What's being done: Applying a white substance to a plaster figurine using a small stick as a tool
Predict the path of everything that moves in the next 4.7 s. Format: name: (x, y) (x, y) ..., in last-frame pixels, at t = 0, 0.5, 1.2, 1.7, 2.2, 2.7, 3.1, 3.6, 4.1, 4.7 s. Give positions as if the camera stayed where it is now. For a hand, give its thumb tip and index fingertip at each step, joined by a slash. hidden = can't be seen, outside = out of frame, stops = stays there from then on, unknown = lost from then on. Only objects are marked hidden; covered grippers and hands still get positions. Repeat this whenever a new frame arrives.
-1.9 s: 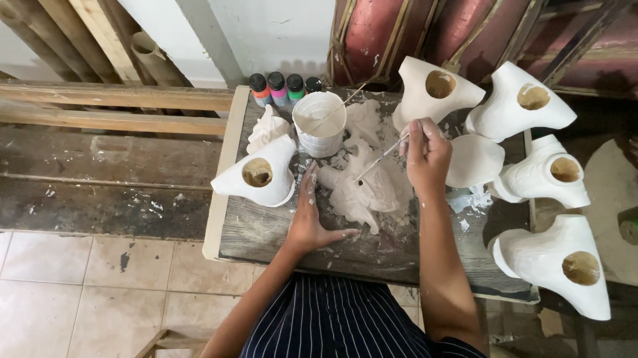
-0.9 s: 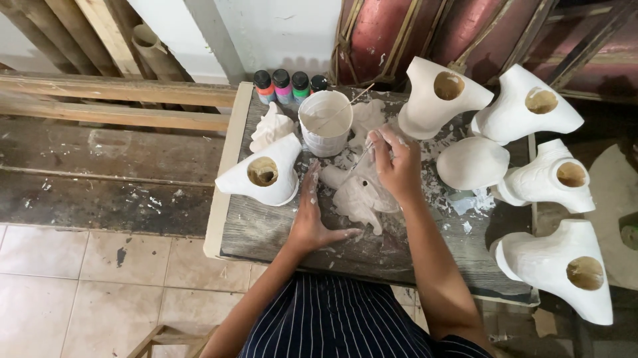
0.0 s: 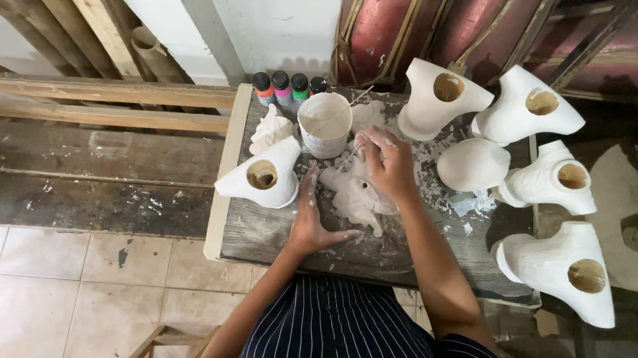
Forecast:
white plaster puppet head figurine: (363, 194) (363, 194) (363, 194) (363, 194) (363, 194) (363, 194) (370, 191) (379, 204) (385, 206) (388, 196)
thin white-coated brush stick: (353, 155) (360, 152) (380, 126) hidden hidden hidden hidden hidden hidden hidden
left hand: (358, 233)/(316, 167) (360, 234)/(316, 167) (358, 236)/(318, 170) (360, 235)/(322, 171) (353, 225)/(317, 169) (355, 224)/(319, 170) (357, 227)/(323, 174) (365, 240)/(314, 171) (370, 201)/(328, 175) (351, 182)/(348, 197)
right hand: (358, 138)/(357, 145) (373, 129)/(369, 140) (441, 104)/(420, 111) (419, 133)/(405, 124) (406, 174)/(391, 163) (403, 168)/(388, 151) (406, 173)/(391, 150) (432, 203)/(416, 180) (431, 229)/(416, 213) (431, 217)/(418, 204)

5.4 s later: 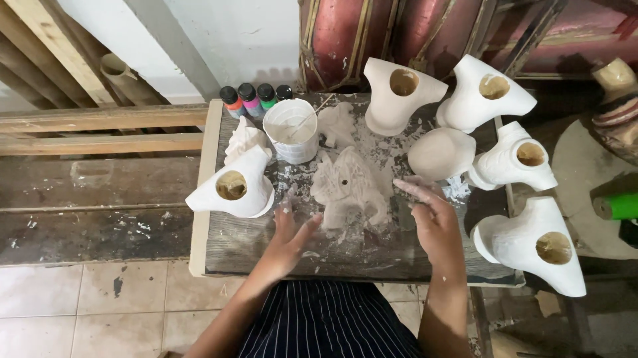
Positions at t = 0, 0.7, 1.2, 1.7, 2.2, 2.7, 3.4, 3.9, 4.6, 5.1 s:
thin white-coated brush stick: hidden hidden hidden hidden hidden hidden hidden (501, 121) (414, 179) (366, 144)
small grey sandpaper piece: (405, 214) (405, 214) (405, 214) (405, 214) (405, 214) (411, 203) (412, 199) (396, 190) (389, 185) (401, 212)
left hand: (330, 217)/(300, 190) (347, 221)/(337, 204) (374, 212)/(370, 189) (388, 219)/(389, 191) (404, 214)/(400, 196) (386, 194)/(384, 199) (381, 191)/(381, 190) (376, 193)/(383, 182) (372, 179)/(366, 182) (324, 195)/(323, 196)
right hand: (414, 212)/(397, 186) (430, 208)/(422, 195) (393, 225)/(409, 207) (415, 217)/(413, 215) (427, 204)/(415, 213) (420, 196)/(415, 195) (434, 210)/(440, 207) (566, 142)/(553, 146) (395, 186)/(408, 185) (403, 199)/(421, 176)

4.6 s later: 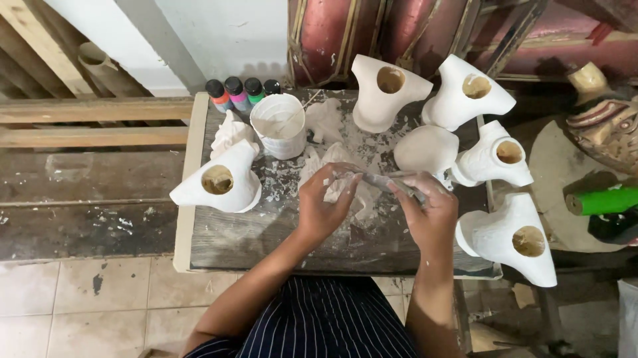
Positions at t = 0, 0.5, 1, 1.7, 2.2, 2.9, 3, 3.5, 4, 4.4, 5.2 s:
thin white-coated brush stick: (399, 175) (353, 140) (307, 105) (291, 126) (291, 133) (292, 129) (292, 127) (282, 112) (274, 116) (324, 107) (361, 166)
small grey sandpaper piece: (375, 181) (386, 209) stops
left hand: (358, 175)/(351, 178) (310, 190)/(309, 191) (311, 191)/(299, 196) (284, 179)/(291, 180) (286, 183)/(290, 184) (289, 185)/(293, 188) (289, 186)/(294, 188) (289, 186)/(294, 193) (288, 185)/(294, 194) (290, 189)/(294, 191) (284, 189)/(293, 191)
right hand: (380, 181)/(393, 181) (388, 194)/(405, 172) (307, 122)/(309, 110) (291, 142)/(293, 134) (297, 139)/(290, 135) (291, 133)/(313, 137) (295, 134)/(315, 131) (290, 112)/(293, 108) (276, 115)/(276, 112) (365, 95)/(360, 88) (398, 155)/(389, 160)

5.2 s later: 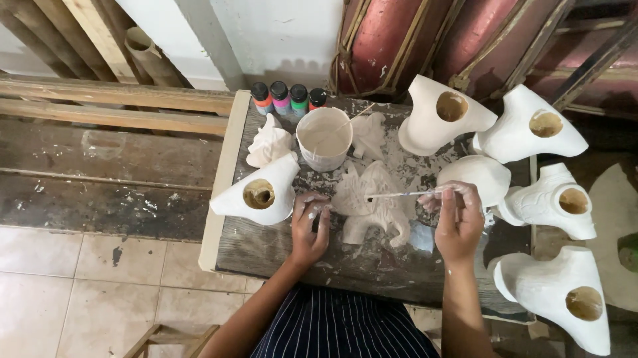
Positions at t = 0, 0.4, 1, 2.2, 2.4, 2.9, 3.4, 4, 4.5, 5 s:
thin white-coated brush stick: (407, 194) (404, 199) (404, 202) (409, 189) (406, 188) (395, 179) (403, 167) (397, 170) (371, 124) (333, 132)
right hand: (450, 189)/(438, 192) (450, 189)/(437, 192) (449, 191)/(436, 193) (456, 183)/(444, 184) (451, 179)/(439, 182) (432, 165)/(424, 170) (434, 153)/(426, 156) (417, 154)/(411, 159) (412, 111)/(403, 118) (329, 133)/(333, 129)

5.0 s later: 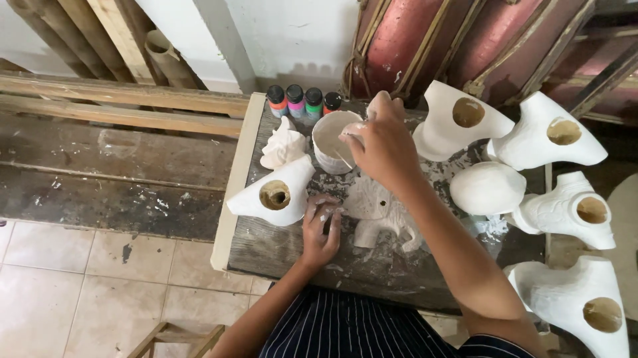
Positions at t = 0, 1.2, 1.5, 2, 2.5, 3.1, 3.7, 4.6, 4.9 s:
thin white-coated brush stick: (349, 136) (405, 186) (414, 174) (413, 174) (414, 170) (408, 176) (396, 182) (403, 183) (404, 188)
right hand: (345, 137)/(349, 133) (438, 170)/(430, 179) (431, 166)/(422, 174) (426, 161)/(421, 172) (430, 160)/(419, 167) (424, 164)/(415, 173) (415, 164)/(409, 174) (421, 170)/(412, 178) (427, 174)/(419, 184)

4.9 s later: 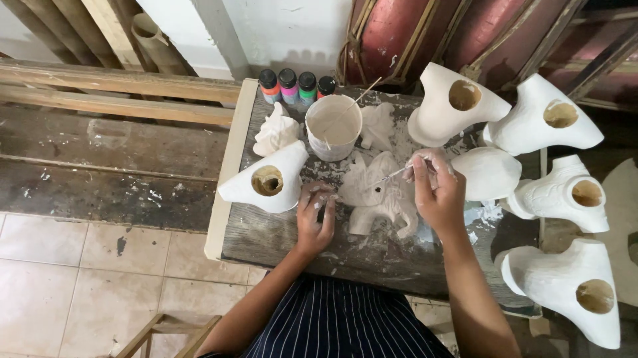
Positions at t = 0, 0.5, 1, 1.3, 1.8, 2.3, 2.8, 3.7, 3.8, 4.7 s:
thin white-coated brush stick: (397, 173) (403, 171) (385, 183) (387, 183) (406, 164) (401, 163) (407, 160) (385, 150) (390, 156) (382, 161)
right hand: (420, 159)/(411, 169) (421, 158)/(413, 165) (402, 163)/(395, 173) (405, 168)/(399, 173) (426, 152)/(416, 162) (425, 143)/(417, 154) (436, 137)/(426, 149) (415, 130)/(406, 139) (407, 134)/(401, 149) (385, 144)/(382, 155)

